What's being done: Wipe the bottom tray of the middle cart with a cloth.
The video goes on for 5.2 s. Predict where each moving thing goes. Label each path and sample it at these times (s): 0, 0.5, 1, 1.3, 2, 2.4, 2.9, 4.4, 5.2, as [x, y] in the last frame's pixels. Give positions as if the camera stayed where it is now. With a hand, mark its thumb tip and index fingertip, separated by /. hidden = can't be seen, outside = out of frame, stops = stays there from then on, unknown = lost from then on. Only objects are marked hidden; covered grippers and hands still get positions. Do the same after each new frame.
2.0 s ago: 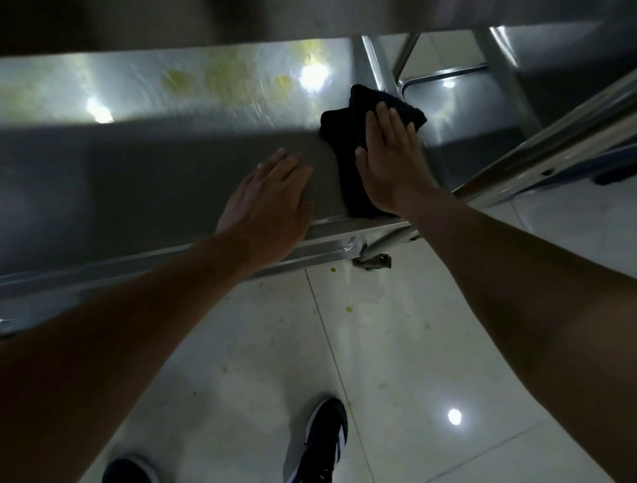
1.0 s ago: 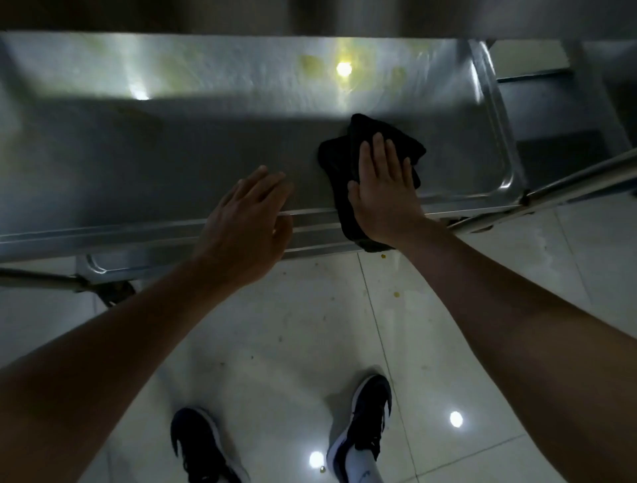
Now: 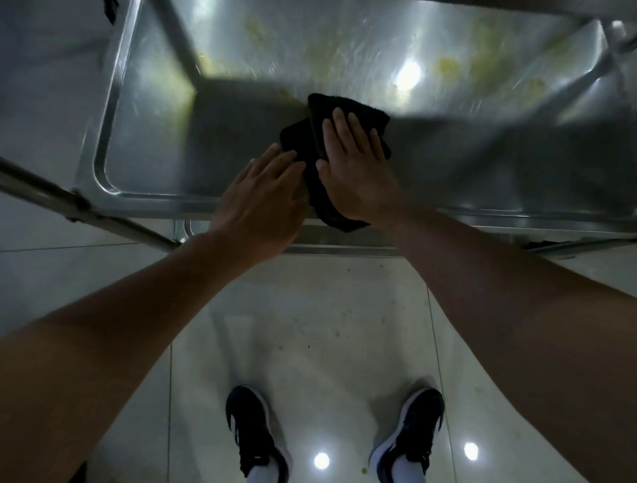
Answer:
black cloth: [332, 154] [379, 103] [480, 104] [548, 115] [611, 176] [553, 194] [409, 179] [137, 133] [225, 99]
left hand: [304, 195]/[301, 158] [352, 159]/[346, 127] [448, 160]/[443, 129] [520, 171]/[513, 141] [585, 204]/[582, 168] [500, 218]/[495, 184] [370, 226]/[364, 181] [132, 209]/[110, 164] [197, 179]/[190, 154]
right hand: [321, 159]/[331, 120] [368, 104]/[376, 68] [474, 103]/[486, 72] [543, 115]/[556, 84] [605, 180]/[625, 146] [547, 198]/[563, 161] [399, 188]/[410, 147] [127, 138]/[124, 98] [212, 100]/[217, 64]

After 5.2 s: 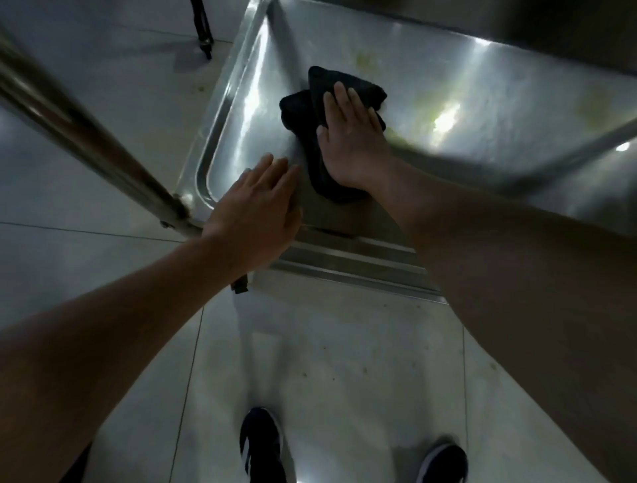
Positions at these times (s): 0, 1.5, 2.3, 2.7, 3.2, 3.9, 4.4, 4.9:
black cloth: [331, 125] outside [610, 196] [511, 163] [381, 119] [254, 105] [288, 159] [439, 219]
left hand: [303, 204]/[292, 175] outside [570, 248]/[565, 206] [445, 223]/[438, 183] [306, 196]/[297, 160] [258, 202]/[243, 157] [275, 232]/[264, 196] [411, 257]/[398, 215]
right hand: [321, 125]/[331, 91] outside [603, 196]/[623, 164] [501, 162]/[518, 129] [366, 119]/[380, 85] [241, 109]/[246, 72] [281, 165]/[283, 124] [430, 236]/[435, 194]

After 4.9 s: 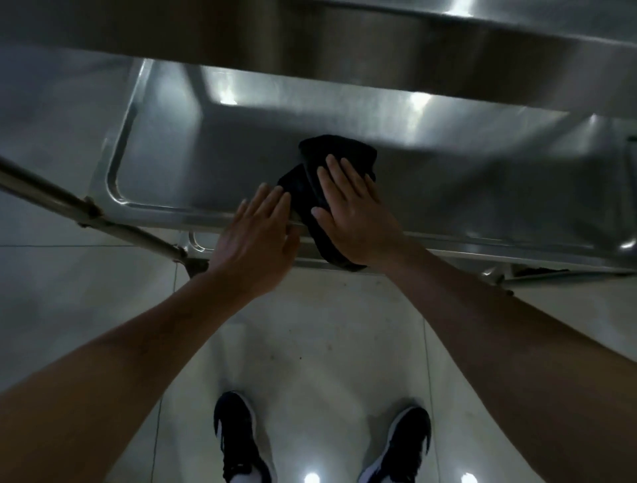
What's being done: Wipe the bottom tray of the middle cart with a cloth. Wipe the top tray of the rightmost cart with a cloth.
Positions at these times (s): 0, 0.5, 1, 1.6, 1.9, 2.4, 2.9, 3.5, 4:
black cloth: [327, 192] [426, 226] [471, 261] [230, 354] hidden hidden hidden hidden hidden
left hand: [297, 227]/[287, 192] [395, 254]/[385, 212] [409, 299]/[392, 258] unknown
right hand: [317, 207]/[325, 170] [426, 259]/[425, 212] [487, 278]/[467, 242] [307, 405]/[216, 306] unknown

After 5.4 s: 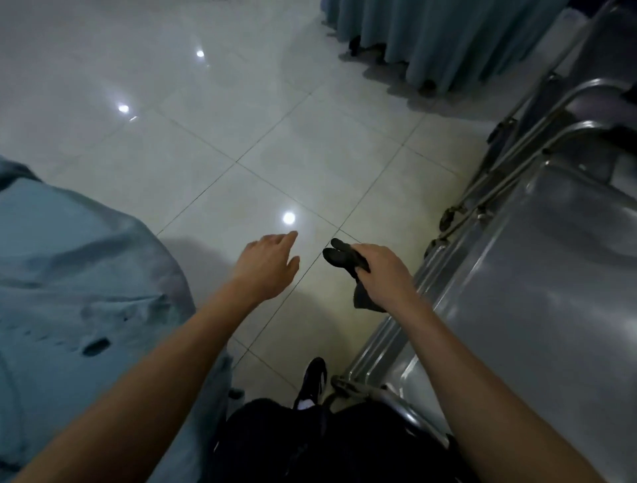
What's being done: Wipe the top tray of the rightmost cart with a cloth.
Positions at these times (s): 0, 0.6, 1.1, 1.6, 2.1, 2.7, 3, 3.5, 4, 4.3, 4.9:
black cloth: [352, 265] [395, 219] [401, 203] [436, 192] [447, 208] [417, 246] [433, 271] [444, 285] [454, 295] [462, 307] [433, 354]
left hand: [297, 255]/[294, 228] [351, 188]/[357, 175] [367, 155]/[377, 149] [429, 132]/[440, 131] [455, 163]/[467, 168] [437, 206]/[444, 216] [439, 235]/[446, 244] [448, 251]/[453, 260] [449, 261]/[450, 266] [447, 271]/[447, 272] [426, 306]/[432, 317]
right hand: [363, 269]/[355, 259] [401, 224]/[398, 215] [405, 205]/[409, 194] [439, 196]/[445, 188] [445, 213]/[457, 211] [413, 247]/[427, 253] [428, 273]/[440, 278] [442, 280]/[455, 293] [457, 289]/[470, 304] [464, 301]/[478, 316] [437, 349]/[447, 368]

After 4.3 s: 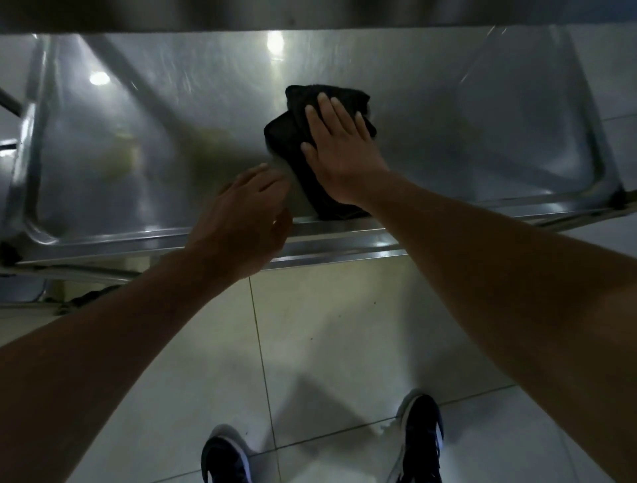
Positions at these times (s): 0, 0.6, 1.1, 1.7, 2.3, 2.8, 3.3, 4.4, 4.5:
black cloth: [320, 142] [444, 134] [563, 138] [545, 175] [407, 179] [256, 190] [123, 208] [85, 133] [84, 133]
left hand: [284, 207]/[284, 207] [403, 192]/[398, 171] [514, 193]/[509, 172] [485, 219]/[481, 198] [335, 242]/[333, 211] [185, 269]/[186, 230] [81, 301]/[81, 265] [84, 242]/[80, 209] [89, 237]/[85, 205]
right hand: [308, 143]/[315, 105] [440, 130]/[449, 99] [560, 136]/[574, 105] [533, 176]/[546, 143] [395, 183]/[406, 144] [239, 201]/[242, 157] [108, 222]/[103, 178] [63, 137]/[64, 97] [64, 137]/[65, 97]

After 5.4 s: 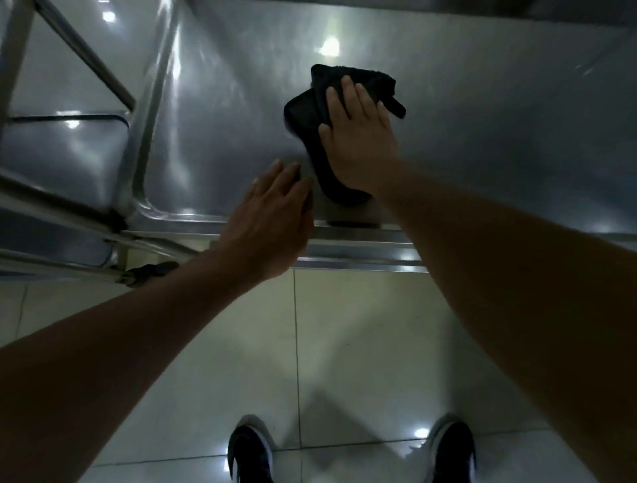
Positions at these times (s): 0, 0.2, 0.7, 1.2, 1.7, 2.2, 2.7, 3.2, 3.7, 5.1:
black cloth: [339, 124] [400, 129] [543, 138] outside outside [601, 224] [469, 218] [429, 228] [417, 339] [377, 247]
left hand: [309, 210]/[305, 188] [371, 208]/[360, 180] [506, 202]/[491, 173] [608, 206]/[587, 172] [605, 235]/[579, 199] [515, 266]/[495, 225] [417, 278]/[413, 231] [371, 314]/[369, 269] [351, 342]/[349, 298] [348, 258]/[346, 234]
right hand: [326, 125]/[335, 89] [388, 129]/[398, 93] [534, 137]/[550, 101] outside outside [584, 233]/[605, 199] [444, 248]/[466, 200] [422, 260]/[427, 223] [426, 359]/[423, 324] [368, 247]/[371, 224]

